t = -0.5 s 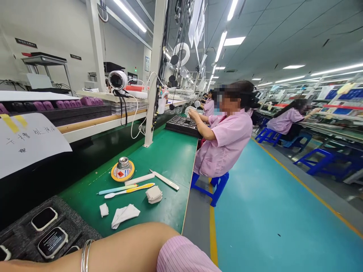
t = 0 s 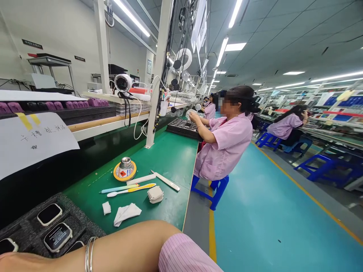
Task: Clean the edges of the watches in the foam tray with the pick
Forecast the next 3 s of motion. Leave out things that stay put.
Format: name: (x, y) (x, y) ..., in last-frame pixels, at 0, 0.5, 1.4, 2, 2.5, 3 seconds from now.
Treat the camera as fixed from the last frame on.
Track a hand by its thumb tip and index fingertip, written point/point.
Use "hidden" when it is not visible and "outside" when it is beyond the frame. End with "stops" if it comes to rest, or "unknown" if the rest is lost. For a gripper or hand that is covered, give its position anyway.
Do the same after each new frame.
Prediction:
orange pick: hidden (14, 231) (12, 255) (12, 260) (77, 201) (77, 198)

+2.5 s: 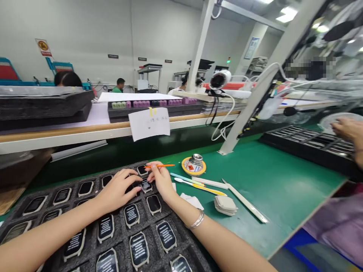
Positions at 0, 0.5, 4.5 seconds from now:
left hand: (139, 188)/(142, 182) (148, 187)/(148, 178) unknown

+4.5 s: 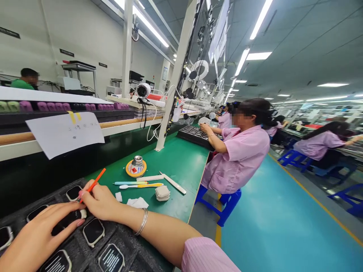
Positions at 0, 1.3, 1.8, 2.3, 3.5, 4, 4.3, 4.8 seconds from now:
orange pick: (93, 185) (106, 136) outside (90, 65) (113, 185) (111, 195) (110, 196) (112, 206)
silver smartwatch: hidden (70, 220) (72, 218) (73, 216) (78, 216) (81, 217) (83, 217) (87, 217)
silver smartwatch: (94, 231) (94, 231) (94, 231) (94, 231) (94, 231) (92, 247) (88, 248) (89, 244)
right hand: (79, 193)/(80, 197) (87, 138)/(82, 149) outside (71, 67)/(72, 87) (98, 185)/(93, 193) (99, 193)/(99, 203) (92, 207)/(98, 212) (91, 219)/(101, 222)

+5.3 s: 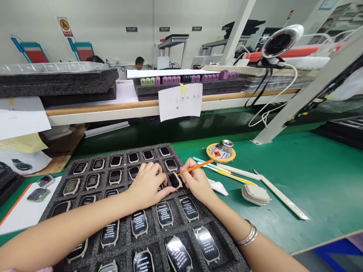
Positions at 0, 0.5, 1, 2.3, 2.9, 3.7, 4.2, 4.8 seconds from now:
orange pick: (196, 168) (171, 166) (169, 168) (148, 176) (149, 174) (154, 200) (156, 201) (192, 189)
silver smartwatch: (160, 186) (155, 192) (156, 188) hidden hidden (159, 187) stops
silver smartwatch: (139, 223) (139, 223) (139, 223) (139, 223) (139, 223) (135, 229) (136, 227) hidden
silver smartwatch: (164, 214) (164, 214) (164, 214) (164, 214) (164, 214) hidden hidden (162, 222)
left hand: (174, 190)/(167, 184) (158, 196)/(159, 188) (158, 198)/(156, 182) (137, 205)/(135, 189) (138, 206)/(136, 191) (137, 240)/(138, 222) (140, 238)/(139, 216) (167, 232)/(167, 217)
right hand: (179, 166)/(186, 172) (157, 165)/(163, 170) (153, 173)/(162, 176) (132, 181)/(142, 181) (132, 182)/(142, 182) (137, 206)/(147, 207) (142, 207)/(150, 208) (173, 193)/(175, 197)

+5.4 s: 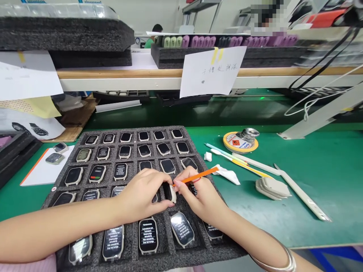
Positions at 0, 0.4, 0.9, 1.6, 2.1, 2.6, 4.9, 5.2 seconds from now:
orange pick: (196, 177) (252, 173) (234, 174) (229, 174) (209, 143) (173, 166) (202, 163) (200, 165)
black foam tray of watches: (136, 187) (136, 187) (136, 187) (134, 186) (135, 162) (131, 151) stops
silver smartwatch: (170, 193) hidden hidden (167, 155) stops
silver smartwatch: (198, 194) (200, 194) (197, 195) (187, 153) stops
silver smartwatch: (148, 235) (148, 235) (148, 235) (148, 235) (148, 235) (148, 185) (176, 178) hidden
silver smartwatch: (181, 228) (181, 228) (181, 228) (181, 228) (181, 228) hidden hidden (173, 180)
left hand: (170, 201)/(171, 185) (203, 212)/(203, 188) (205, 203)/(203, 193) (176, 253)/(199, 230) (162, 214)/(159, 187) (152, 196)/(151, 187) (176, 183)/(176, 169) (173, 185)/(177, 167)
right hand: (176, 180)/(178, 187) (221, 164)/(217, 168) (213, 172)/(214, 182) (208, 172)/(211, 182) (192, 140)/(193, 144) (157, 167)/(160, 173) (190, 158)/(192, 165) (185, 161)/(187, 171)

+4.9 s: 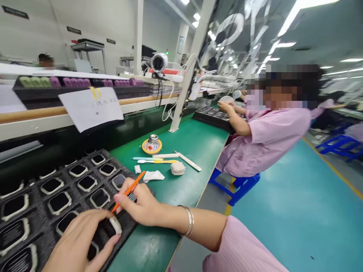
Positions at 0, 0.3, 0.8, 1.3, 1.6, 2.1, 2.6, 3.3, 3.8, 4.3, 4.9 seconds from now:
orange pick: (128, 192) (128, 194) (128, 196) (141, 167) (140, 167) (142, 173) (138, 174) (140, 173) outside (36, 271) outside
silver smartwatch: (113, 224) hidden hidden hidden hidden hidden hidden outside hidden hidden hidden
left hand: (115, 231)/(110, 214) (115, 235)/(111, 210) (115, 235)/(112, 218) (140, 205)/(138, 194) (134, 206)/(136, 198) (133, 206)/(130, 187) (133, 206)/(131, 192) (42, 271)/(48, 269) outside outside outside
right hand: (115, 195)/(122, 199) (113, 200)/(119, 209) (109, 206)/(116, 216) (129, 164)/(133, 172) (128, 166)/(130, 174) (131, 170)/(135, 180) (128, 175)/(134, 184) (126, 173)/(137, 180) outside outside outside

